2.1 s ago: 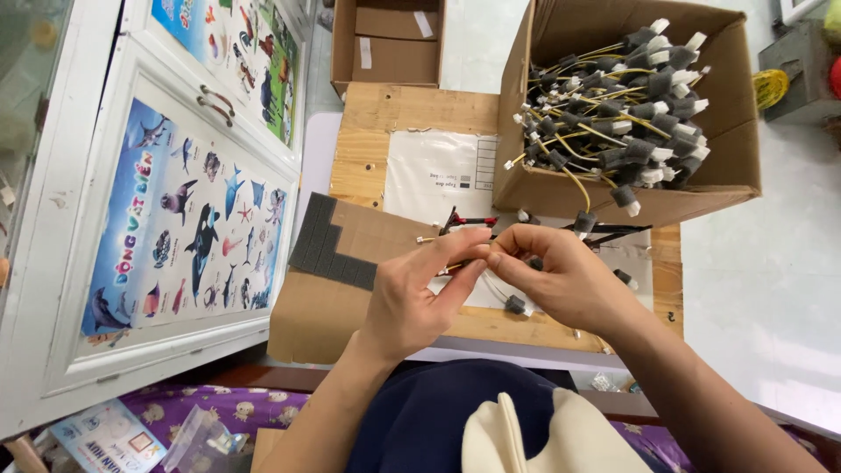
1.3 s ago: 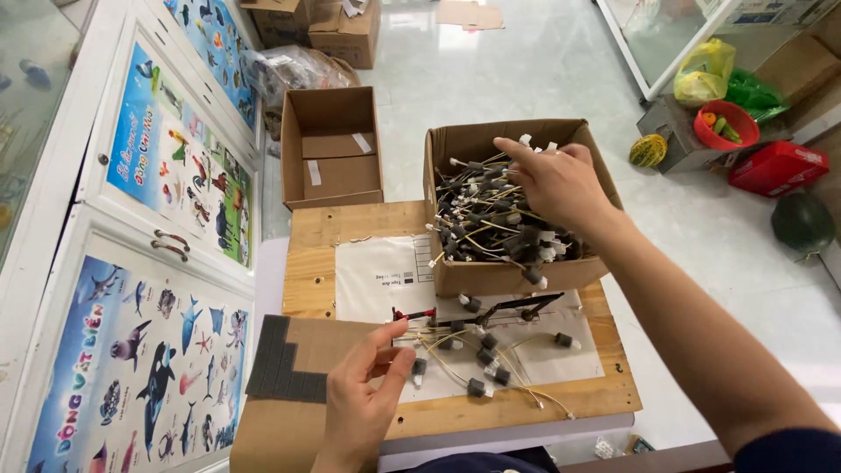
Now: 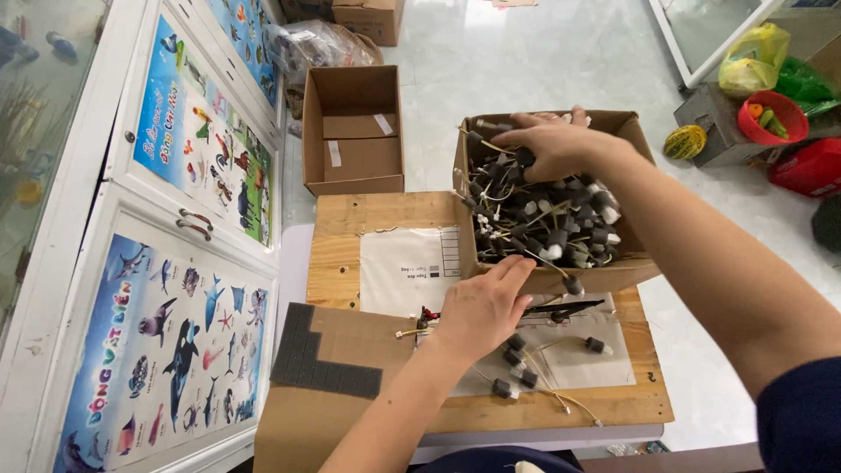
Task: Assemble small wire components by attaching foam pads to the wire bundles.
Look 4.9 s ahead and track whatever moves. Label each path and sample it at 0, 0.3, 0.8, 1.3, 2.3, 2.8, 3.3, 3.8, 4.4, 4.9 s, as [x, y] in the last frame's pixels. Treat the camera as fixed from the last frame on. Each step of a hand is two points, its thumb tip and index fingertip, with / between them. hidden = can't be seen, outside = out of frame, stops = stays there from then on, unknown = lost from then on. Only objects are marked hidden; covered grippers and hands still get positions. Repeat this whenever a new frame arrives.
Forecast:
yellow wire with foam pads and white connectors: hidden hidden hidden [472, 310] [472, 310] [505, 312] [443, 303] [446, 302] [453, 301] [452, 298]
small gray foam pad: hidden hidden hidden hidden hidden hidden [349, 402] [351, 375] [436, 315] [433, 316]
brown backing sheet with gray foam pads: [331, 374] [331, 374] [331, 374] [331, 374] [327, 393] [322, 396] [342, 416] [335, 402] stops
pile of foam-wrapped wires: [539, 200] [533, 187] [548, 178] [536, 184] stops
left hand: [528, 299]/[530, 263] [530, 286]/[533, 250] [535, 278]/[541, 246] [389, 319]/[388, 309] [372, 413]/[338, 421] [370, 414]/[349, 406] [375, 404]/[365, 385] [331, 377]/[329, 379] [430, 326]/[425, 322] [429, 320]/[426, 321]
right hand: [538, 178]/[494, 141] [548, 232]/[543, 211] [611, 246]/[590, 243] [523, 314]/[528, 299] [519, 357]/[517, 356] [518, 336]/[520, 324] [434, 319]/[426, 308] [444, 322]/[437, 284] [446, 313]/[443, 302] [447, 313]/[443, 301]

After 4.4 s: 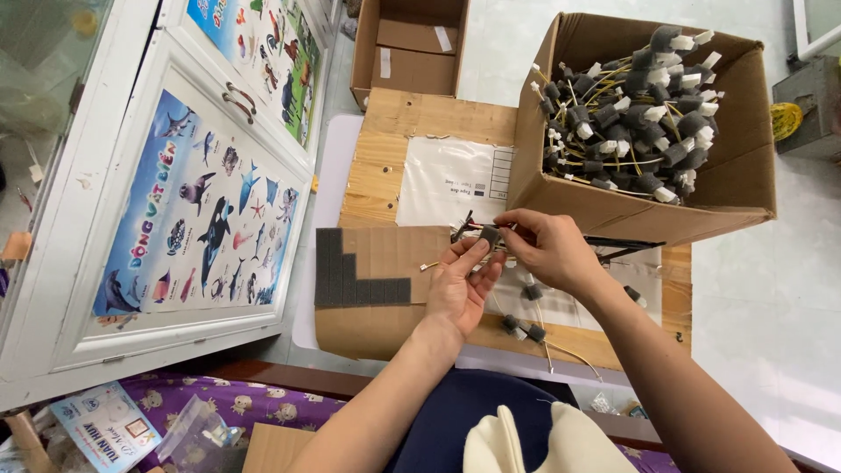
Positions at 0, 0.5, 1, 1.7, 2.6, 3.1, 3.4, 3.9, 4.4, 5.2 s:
yellow wire with foam pads and white connectors: [499, 234] [499, 231] [501, 226] [495, 252] hidden hidden hidden hidden hidden hidden
yellow wire with foam pads and white connectors: [435, 264] [435, 264] hidden hidden [473, 259] [481, 215] [488, 227] [486, 225] [489, 225] [493, 227]
small gray foam pad: hidden hidden hidden hidden hidden hidden hidden hidden [337, 239] [337, 209]
left hand: [480, 245]/[475, 242] [481, 238]/[476, 241] [445, 217]/[498, 238] [442, 207]/[471, 197] [438, 269]/[433, 257] [468, 219]/[464, 212] [375, 217]/[380, 210] [335, 251]/[340, 230] [336, 250]/[332, 225] [346, 242]/[328, 213]
right hand: [503, 233]/[500, 224] [505, 233]/[500, 222] [508, 225]/[509, 218] [513, 260]/[509, 247] [652, 153]/[656, 134] [494, 221]/[490, 214] [490, 228]/[489, 221] [491, 228]/[489, 216] [492, 231]/[490, 218] [499, 235]/[496, 221]

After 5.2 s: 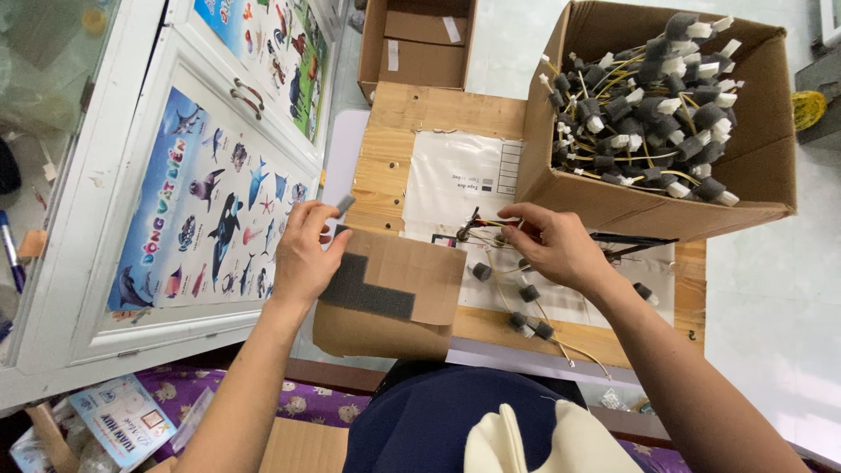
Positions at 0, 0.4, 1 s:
small gray foam pad: [344, 205] [496, 237] [498, 238]
left hand: [353, 238]/[335, 208] [479, 246]/[480, 246] [492, 228]/[485, 238]

